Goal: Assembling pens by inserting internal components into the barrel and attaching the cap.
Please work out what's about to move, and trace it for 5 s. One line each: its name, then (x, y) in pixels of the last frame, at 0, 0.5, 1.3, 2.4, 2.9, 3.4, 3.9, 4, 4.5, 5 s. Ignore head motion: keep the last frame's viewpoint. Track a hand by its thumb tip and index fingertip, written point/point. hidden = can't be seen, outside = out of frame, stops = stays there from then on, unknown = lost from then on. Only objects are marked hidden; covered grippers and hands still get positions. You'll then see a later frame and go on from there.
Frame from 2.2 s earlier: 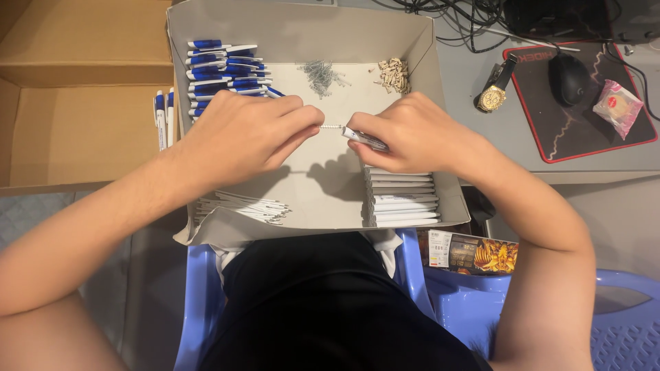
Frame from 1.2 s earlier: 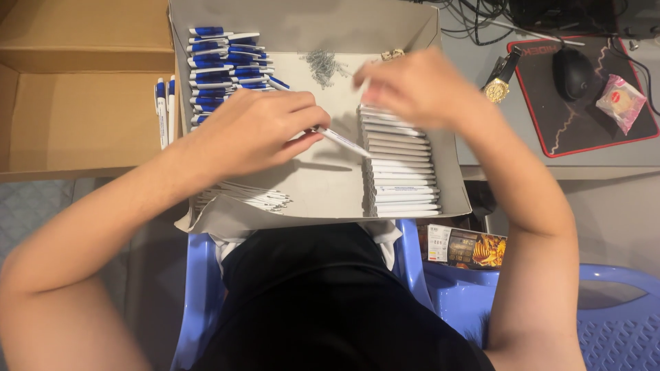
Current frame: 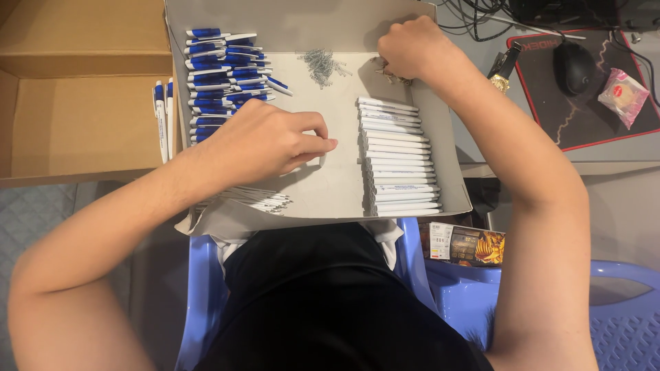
white pen barrel: (315, 158) (315, 159) (317, 158) (322, 158) (323, 157) (323, 157) (322, 158) (324, 158) (331, 154) (332, 155)
small beige click piece: hidden hidden hidden hidden hidden hidden hidden hidden (347, 121) (339, 134)
left hand: (311, 146)/(322, 147) (315, 149)/(325, 147) (324, 151)/(335, 146) (327, 151)/(339, 144) (323, 148)/(337, 147) (325, 151)/(339, 149) (325, 152)/(341, 149) (328, 151)/(343, 146) (334, 150)/(335, 144) (327, 150)/(331, 148)
right hand: (397, 65)/(406, 63) (396, 63)/(402, 66) (400, 61)/(397, 72) (397, 47)/(397, 57) (399, 52)/(395, 63) (393, 65)/(393, 73) (381, 53)/(381, 51) (373, 50)/(376, 57) (355, 120)/(348, 115) (345, 128)/(340, 132)

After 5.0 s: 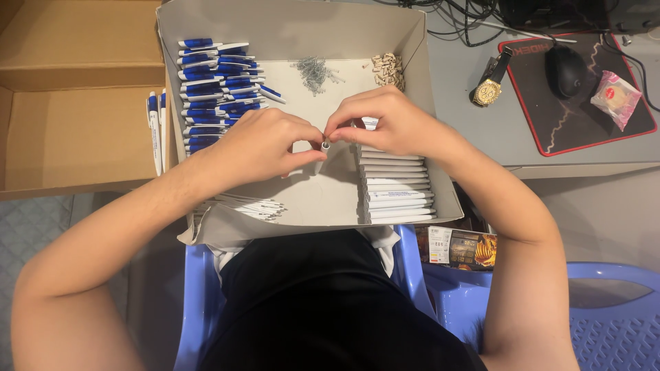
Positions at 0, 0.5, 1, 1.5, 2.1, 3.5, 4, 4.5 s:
white pen barrel: (321, 160) (321, 160) (320, 160) (321, 159) (318, 157) (343, 142) (356, 120) (352, 128)
blue pen cap with white clip: hidden hidden hidden hidden hidden (287, 72) (295, 108) (303, 124)
left hand: (315, 154)/(320, 153) (314, 155)/(323, 151) (311, 154)/(320, 150) (302, 149)/(308, 136) (231, 68)/(236, 71) (288, 79)/(282, 65) (302, 115)/(297, 102) (309, 131)/(305, 117)
right hand: (332, 133)/(327, 137) (331, 137)/(325, 141) (333, 139)/(327, 146) (332, 142)/(321, 150) (331, 151)/(310, 140) (339, 137)/(340, 143) (339, 120)/(332, 121) (338, 131)/(329, 129)

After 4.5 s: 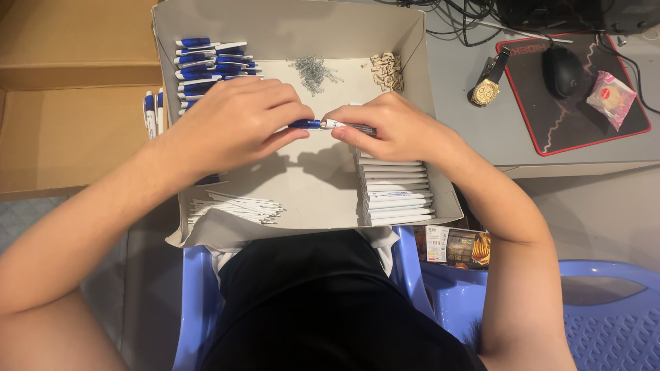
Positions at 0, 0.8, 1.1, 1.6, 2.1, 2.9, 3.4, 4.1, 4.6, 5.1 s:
white pen barrel: (352, 128) (353, 138) (353, 142) (353, 145) (353, 146) (319, 129) (333, 135) (336, 137) (337, 141) (338, 145)
blue pen cap with white clip: (303, 124) (310, 134) (310, 140) (309, 144) (290, 138) (260, 128) (276, 138) (282, 142) (283, 144) (284, 150)
left hand: (309, 131)/(305, 117) (317, 140)/(316, 135) (316, 145)/(319, 139) (317, 150)/(328, 139) (316, 150)/(330, 145) (272, 133)/(284, 127) (284, 146)/(297, 136) (290, 152)/(300, 138) (293, 155)/(302, 140) (294, 160)/(305, 145)
right hand: (338, 131)/(329, 129) (335, 140)/(336, 144) (336, 143)/(343, 145) (339, 150)/(314, 106) (337, 147)/(302, 103) (365, 143)/(344, 124) (366, 136)/(355, 133) (368, 134)/(360, 144) (371, 134)/(376, 154) (375, 132)/(395, 157)

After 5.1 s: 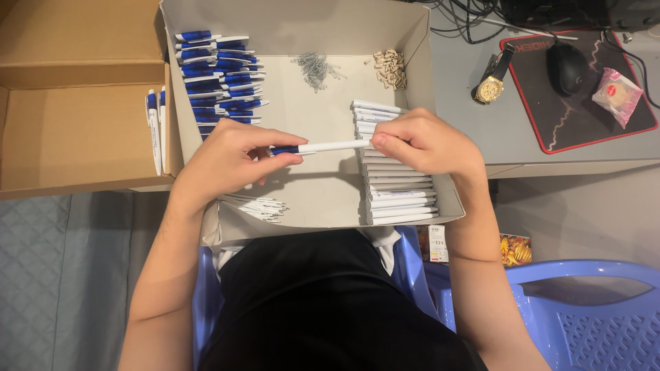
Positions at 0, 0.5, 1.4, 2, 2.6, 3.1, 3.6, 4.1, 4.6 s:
right hand: (377, 132)/(397, 157) (364, 148)/(373, 157) (366, 143)/(384, 164) (371, 151)/(364, 159) (378, 142)/(367, 133) (376, 143)/(370, 139) (373, 141)/(369, 143) (373, 138)/(374, 152) (374, 137)/(382, 158)

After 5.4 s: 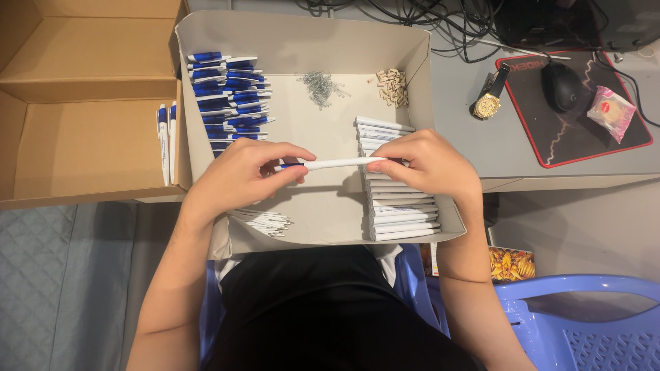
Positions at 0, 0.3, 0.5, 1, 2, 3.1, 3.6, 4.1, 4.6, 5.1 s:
right hand: (373, 161)/(378, 173) (372, 159)/(383, 177) (370, 159)/(391, 181) (372, 157)/(400, 184) (373, 154)/(369, 166) (375, 149)/(379, 173) (370, 158)/(368, 165) (368, 157)/(384, 175) (369, 156)/(388, 180) (370, 154)/(382, 178)

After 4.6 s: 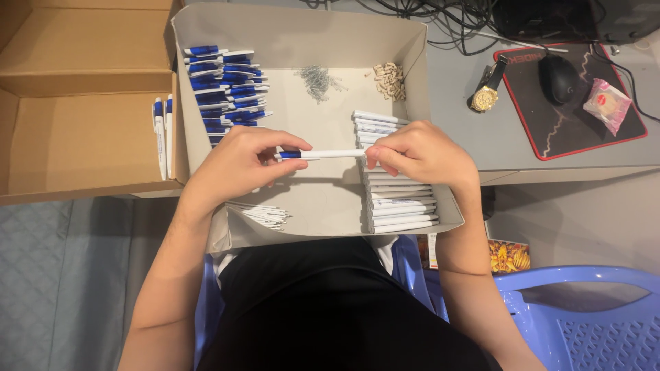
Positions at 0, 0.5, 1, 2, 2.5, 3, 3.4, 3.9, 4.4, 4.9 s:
left hand: (302, 166)/(311, 151) (302, 164)/(312, 146) (301, 163)/(313, 143) (302, 165)/(312, 137) (303, 167)/(311, 139) stops
right hand: (368, 148)/(387, 172) (368, 146)/(381, 170) (373, 146)/(356, 136) (368, 153)/(353, 142) (369, 158)/(356, 153) (368, 155)/(380, 175) (371, 153)/(376, 170) (369, 149)/(353, 143) stops

